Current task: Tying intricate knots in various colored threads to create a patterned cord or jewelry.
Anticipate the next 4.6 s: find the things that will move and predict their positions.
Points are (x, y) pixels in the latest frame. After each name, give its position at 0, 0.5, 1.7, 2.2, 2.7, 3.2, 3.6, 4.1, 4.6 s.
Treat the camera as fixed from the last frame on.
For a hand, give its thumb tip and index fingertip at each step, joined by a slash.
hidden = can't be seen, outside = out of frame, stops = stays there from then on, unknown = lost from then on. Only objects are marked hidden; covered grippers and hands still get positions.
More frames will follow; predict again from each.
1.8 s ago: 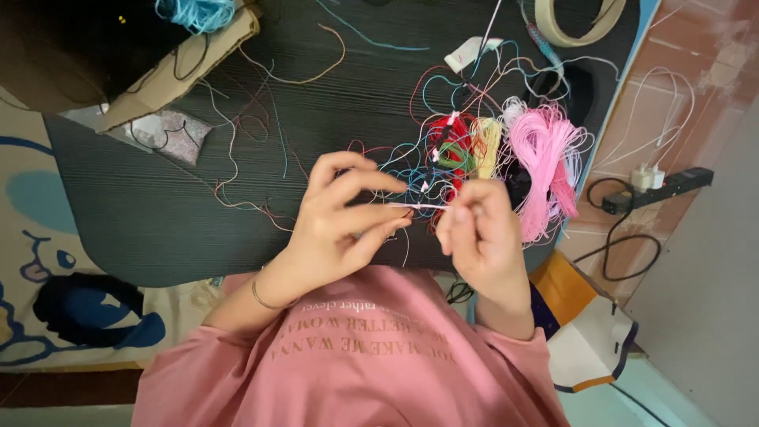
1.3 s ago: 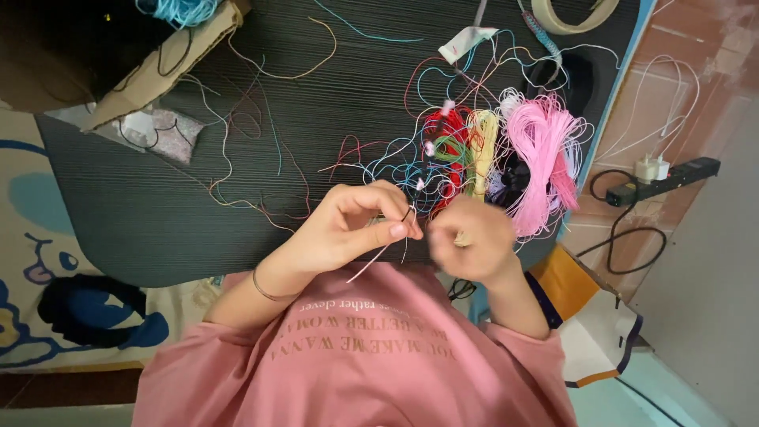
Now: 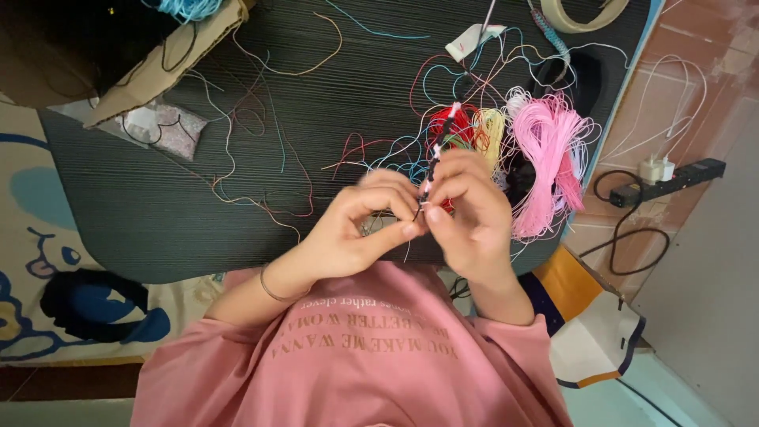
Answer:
left hand: (418, 229)/(414, 233) (414, 202)/(412, 207) (403, 209)/(401, 212) (408, 227)/(408, 237) (403, 219)/(400, 220) (403, 225)/(403, 228) (399, 257)/(401, 257) (407, 230)/(417, 203) (421, 232)/(427, 239)
right hand: (427, 203)/(433, 209) (424, 218)/(428, 214) (448, 201)/(448, 203) (452, 212)/(441, 205) (427, 174)/(424, 180) (417, 204)/(416, 201) (402, 222)/(402, 229) (399, 246)/(396, 244) (471, 177)/(437, 147)

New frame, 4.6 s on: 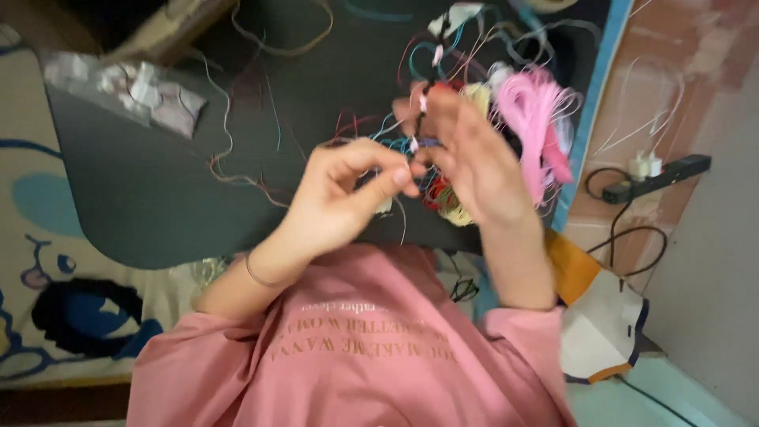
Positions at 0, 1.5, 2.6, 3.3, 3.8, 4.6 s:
black and pink knotted cord: (423, 104) (423, 168) (374, 114) (401, 116) (400, 176) (395, 152)
left hand: (412, 175)/(418, 181) (353, 186)/(356, 193) (383, 165)/(389, 169) (403, 177)/(408, 177) (393, 182)/(411, 187) (381, 155)/(399, 166)
right hand: (457, 116)/(424, 97) (538, 129)/(544, 132) (393, 178)/(390, 187) (401, 163)/(386, 155) (398, 181)/(377, 200) (388, 181)/(391, 189)

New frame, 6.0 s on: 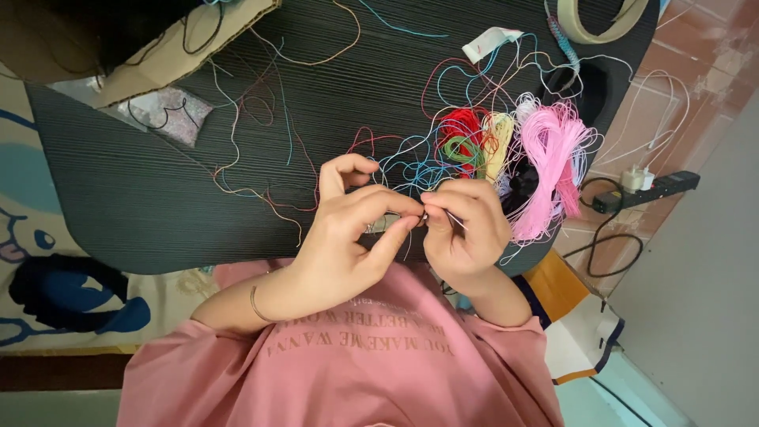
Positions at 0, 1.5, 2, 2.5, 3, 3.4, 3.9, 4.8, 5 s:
black and pink knotted cord: (426, 217) (428, 191) (419, 175) (418, 179) (439, 214) (423, 221) (407, 218) (422, 210) (413, 193)
left hand: (409, 219)/(419, 215) (414, 200)/(408, 177) (399, 187)/(393, 170) (406, 195)/(369, 139) (411, 241)/(419, 189) (408, 206)/(407, 178) (405, 191)/(402, 177) (414, 217)/(400, 202) (399, 191)/(392, 180)
right hand: (432, 199)/(427, 195) (414, 229)/(432, 204) (398, 201)/(402, 204) (417, 236)/(426, 219) (461, 216)/(422, 190) (418, 221)/(395, 238) (407, 228)/(393, 222) (419, 202)/(418, 206) (408, 221)/(425, 206)

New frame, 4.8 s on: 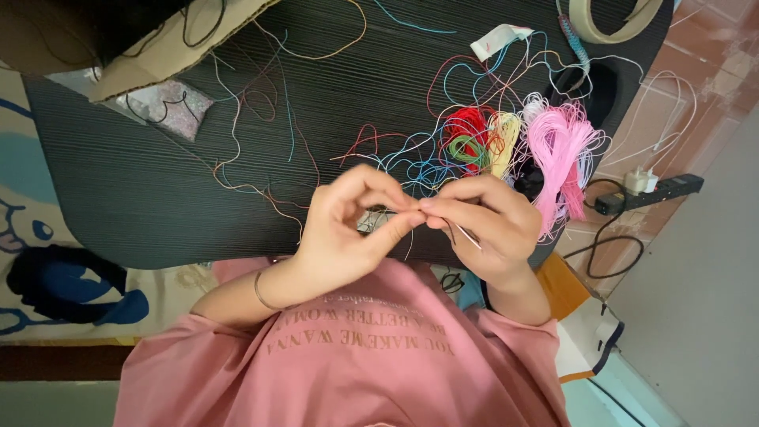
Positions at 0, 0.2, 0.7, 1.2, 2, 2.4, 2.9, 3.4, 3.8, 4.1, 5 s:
black and pink knotted cord: (427, 211) (418, 193) (435, 182) (425, 216) (414, 217) (416, 213) (419, 211) (421, 223) (428, 236) (429, 237) (417, 210)
left hand: (418, 218)/(405, 203) (403, 191)/(396, 179) (411, 207)/(405, 177) (418, 218)/(409, 192) (416, 227)/(398, 201) (415, 221)/(407, 205) (418, 215)/(397, 203) (421, 231)/(408, 232) (421, 244)/(408, 220) (422, 248)/(405, 221) (407, 226)/(394, 209)
right hand: (424, 204)/(423, 207) (412, 222)/(429, 207) (407, 236)/(405, 248) (401, 242)/(407, 231) (431, 215)/(425, 206) (421, 202)/(443, 171) (427, 213)/(431, 211) (431, 232)/(428, 230) (423, 246)/(432, 238) (425, 240)/(431, 240) (411, 230)/(413, 223)

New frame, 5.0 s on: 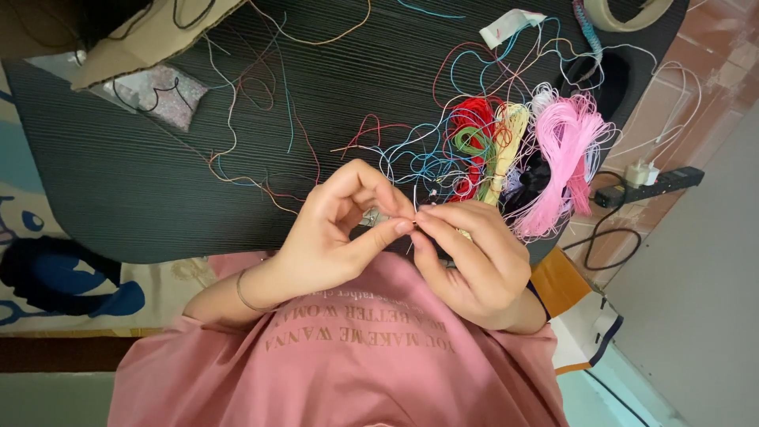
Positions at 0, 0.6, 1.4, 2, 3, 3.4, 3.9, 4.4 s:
black and pink knotted cord: (422, 208) (424, 207) (431, 222) (430, 216) (426, 218) (429, 228) (422, 230) (422, 236)
left hand: (412, 224)/(399, 206) (407, 208)/(399, 201) (422, 223)/(407, 208) (427, 219)/(422, 219) (422, 210)/(422, 206) (418, 210)/(417, 208) (418, 206)/(416, 206) (419, 202)/(420, 198)
right hand: (416, 228)/(418, 221) (434, 210)/(434, 206) (442, 218)/(437, 221) (438, 214)/(433, 213) (433, 209)/(436, 189) (444, 203)/(431, 191) (427, 205)/(426, 196) (431, 209)/(424, 210)

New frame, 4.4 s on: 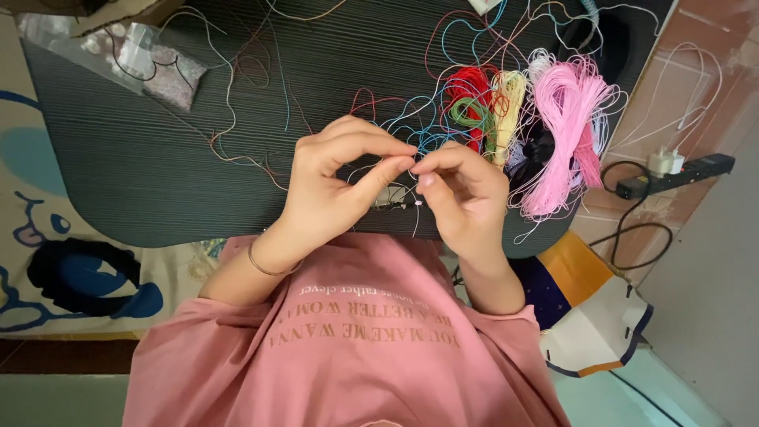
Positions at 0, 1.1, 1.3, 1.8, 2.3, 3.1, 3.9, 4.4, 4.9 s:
black and pink knotted cord: (415, 196) (412, 171) (398, 154) (396, 149) (399, 176) (419, 161) (424, 162) (433, 167) (437, 168)
left hand: (409, 158)/(409, 153) (395, 127)/(378, 130) (374, 104)/(360, 104) (363, 98)/(351, 97) (387, 142)/(376, 133) (414, 183)/(422, 141) (421, 170)/(427, 163) (427, 181)/(434, 175) (424, 181)/(430, 184)
right hand: (424, 169)/(417, 171) (426, 164)/(432, 163) (394, 233)/(396, 211) (489, 362)/(440, 341) (425, 192)/(428, 187) (424, 162)/(426, 162) (427, 153)/(428, 158) (440, 146)/(441, 155) (449, 143)/(446, 152)

